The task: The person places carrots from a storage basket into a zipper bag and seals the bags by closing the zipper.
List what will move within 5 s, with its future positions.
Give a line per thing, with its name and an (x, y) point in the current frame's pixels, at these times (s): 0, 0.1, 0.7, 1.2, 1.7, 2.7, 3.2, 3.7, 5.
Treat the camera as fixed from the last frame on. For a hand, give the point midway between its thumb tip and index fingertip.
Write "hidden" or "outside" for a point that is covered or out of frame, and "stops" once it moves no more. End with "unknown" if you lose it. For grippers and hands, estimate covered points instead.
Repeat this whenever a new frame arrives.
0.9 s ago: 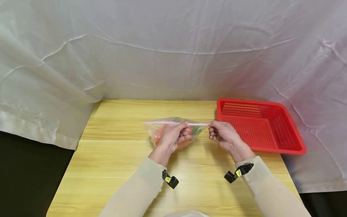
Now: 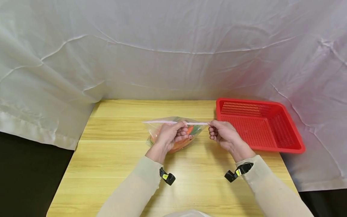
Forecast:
left hand: (187, 125) (187, 125) (186, 125) (185, 124) (184, 125) (179, 123) (176, 123) (174, 122) (167, 121)

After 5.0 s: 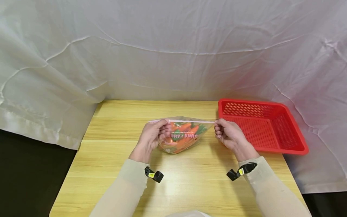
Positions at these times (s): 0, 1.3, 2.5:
left hand: (169, 122) (162, 121) (148, 121)

